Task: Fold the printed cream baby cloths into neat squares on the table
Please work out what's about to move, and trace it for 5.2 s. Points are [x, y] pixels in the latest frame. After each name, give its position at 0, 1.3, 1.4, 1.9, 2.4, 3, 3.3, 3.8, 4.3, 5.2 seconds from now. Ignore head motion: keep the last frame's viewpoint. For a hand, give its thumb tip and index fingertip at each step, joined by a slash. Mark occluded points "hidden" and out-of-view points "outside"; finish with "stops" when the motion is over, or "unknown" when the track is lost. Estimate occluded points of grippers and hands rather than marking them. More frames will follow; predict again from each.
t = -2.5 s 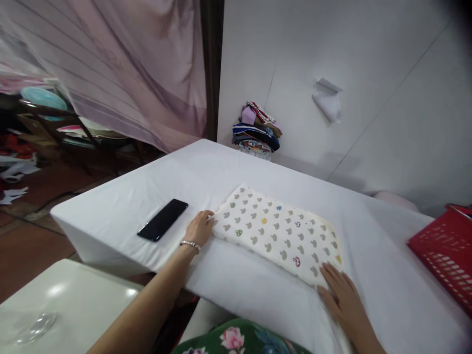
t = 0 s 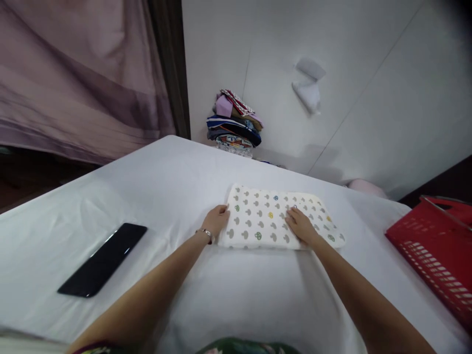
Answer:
cream mushroom-print baby cloth: [280, 215] [279, 215] [278, 216] [277, 218] [277, 218] [277, 215] [277, 216] [303, 246] [313, 253] [319, 261]
left hand: [228, 211]/[228, 207] [235, 227]/[233, 223] [234, 228]/[233, 225] [237, 234]/[222, 246] [231, 222]/[224, 219] [240, 212]/[229, 208] [240, 219]/[228, 207] [252, 254]/[244, 241] [262, 257]/[258, 246] [275, 251]/[273, 249]
right hand: [286, 218]/[284, 211] [231, 195]/[234, 193] [229, 193]/[233, 193] [230, 198]/[230, 194] [255, 222]/[250, 217] [323, 234]/[316, 235] [324, 226]/[323, 227] [354, 241]/[352, 242] [354, 233]/[362, 230] [289, 224]/[291, 230]

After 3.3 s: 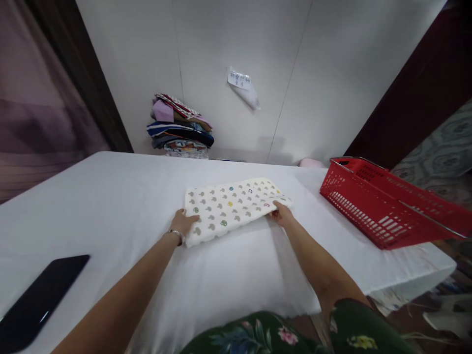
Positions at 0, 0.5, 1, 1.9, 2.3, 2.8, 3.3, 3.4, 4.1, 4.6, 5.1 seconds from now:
cream mushroom-print baby cloth: [235, 205] [261, 222] [269, 225] [271, 228] stops
left hand: [200, 217]/[186, 211] [215, 242]/[207, 235] [226, 242]/[222, 235] [236, 233]/[236, 233] [235, 228]/[235, 234] [229, 229]/[233, 228] [231, 228]/[233, 228] [235, 229]/[234, 230] [236, 232]/[234, 235] stops
right hand: [275, 201]/[274, 202] [298, 205]/[297, 207] [298, 200]/[303, 196] [247, 208]/[250, 213] [245, 209]/[247, 213] [250, 211]/[246, 209] stops

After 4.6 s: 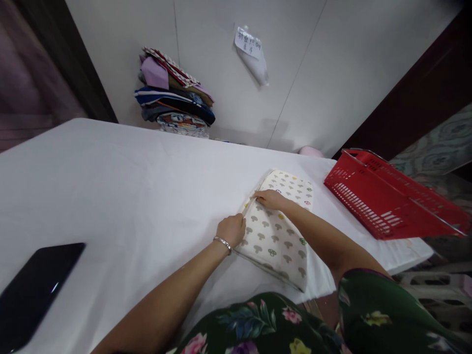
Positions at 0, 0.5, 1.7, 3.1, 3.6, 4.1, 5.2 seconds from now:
right hand: [258, 199]/[252, 198] [257, 199]/[255, 198] [260, 201]/[254, 196] [273, 180]/[268, 171] [272, 175]/[271, 173] [272, 172]/[272, 166] [300, 200]/[303, 200]

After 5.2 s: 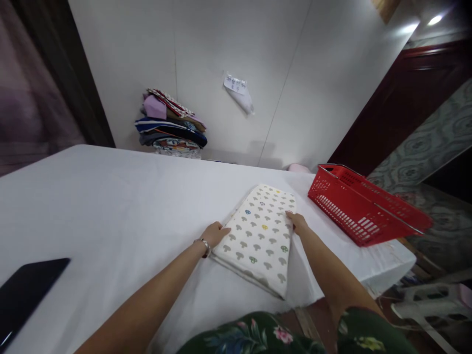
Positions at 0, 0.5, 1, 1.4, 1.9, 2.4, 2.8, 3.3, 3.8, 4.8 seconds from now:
cream mushroom-print baby cloth: [261, 224] [226, 197] [205, 200] [207, 204] [224, 228] [205, 147] [218, 183] [234, 209] [234, 209] [229, 210]
left hand: [229, 228]/[223, 233] [194, 201]/[187, 208] [175, 217]/[174, 222] [173, 219]/[172, 225] [204, 263]/[213, 265] [163, 108]/[170, 112] [220, 197]/[224, 197] [256, 238]/[257, 245] [227, 247]/[224, 249] [206, 228]/[207, 231]
right hand: [284, 212]/[288, 212] [258, 167]/[259, 161] [226, 187]/[230, 187] [223, 219]/[233, 206] [272, 239]/[270, 224] [248, 111]/[242, 107] [261, 169]/[256, 159] [275, 210]/[271, 206] [230, 241]/[227, 236] [235, 227]/[234, 230]

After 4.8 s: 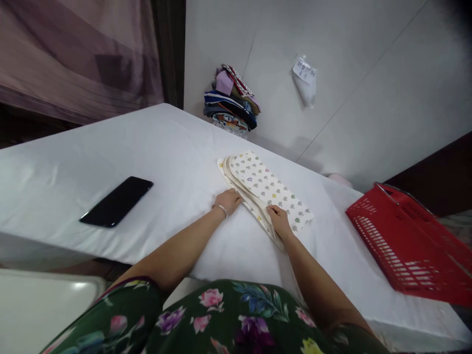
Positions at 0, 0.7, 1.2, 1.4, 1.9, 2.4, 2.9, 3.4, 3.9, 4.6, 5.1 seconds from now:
left hand: [242, 199]/[241, 202] [244, 193]/[241, 197] [236, 191]/[236, 193] [251, 198]/[252, 198] [256, 208]/[254, 210] [247, 209]/[249, 211] [248, 208]/[252, 208] [243, 196]/[246, 196] [237, 190]/[239, 191] [232, 179]/[228, 179] [222, 166]/[216, 166]
right hand: [267, 208]/[264, 211] [256, 206]/[254, 207] [257, 196]/[256, 198] [261, 192]/[260, 192] [264, 192]/[264, 191] [258, 199]/[255, 196] [263, 217]/[256, 215] [261, 216]/[259, 208] [260, 217]/[254, 216] stops

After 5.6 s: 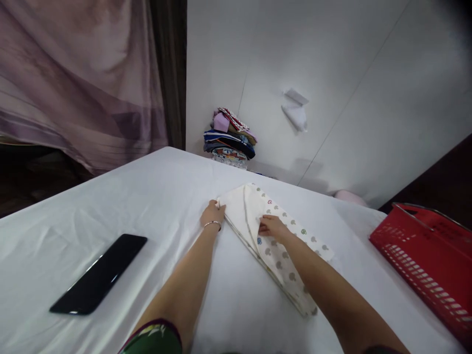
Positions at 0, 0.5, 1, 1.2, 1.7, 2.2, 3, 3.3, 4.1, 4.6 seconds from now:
cream mushroom-print baby cloth: [268, 232] [266, 227] stops
left hand: [224, 205]/[218, 203] [223, 205]/[219, 204] [223, 203]/[219, 204] [220, 204]/[219, 205] [219, 205]/[220, 204] [222, 202]/[220, 204] [222, 204]/[220, 204] [222, 204]/[217, 200] [237, 217]/[238, 212] [237, 217]/[237, 211]
right hand: [258, 218]/[258, 216] [240, 209]/[240, 194] [230, 211]/[225, 208] [230, 202]/[225, 198] [225, 201]/[221, 200] [227, 203]/[223, 203] [275, 278]/[266, 268] [297, 302]/[285, 288] [332, 276]/[327, 268] [317, 253]/[317, 261]

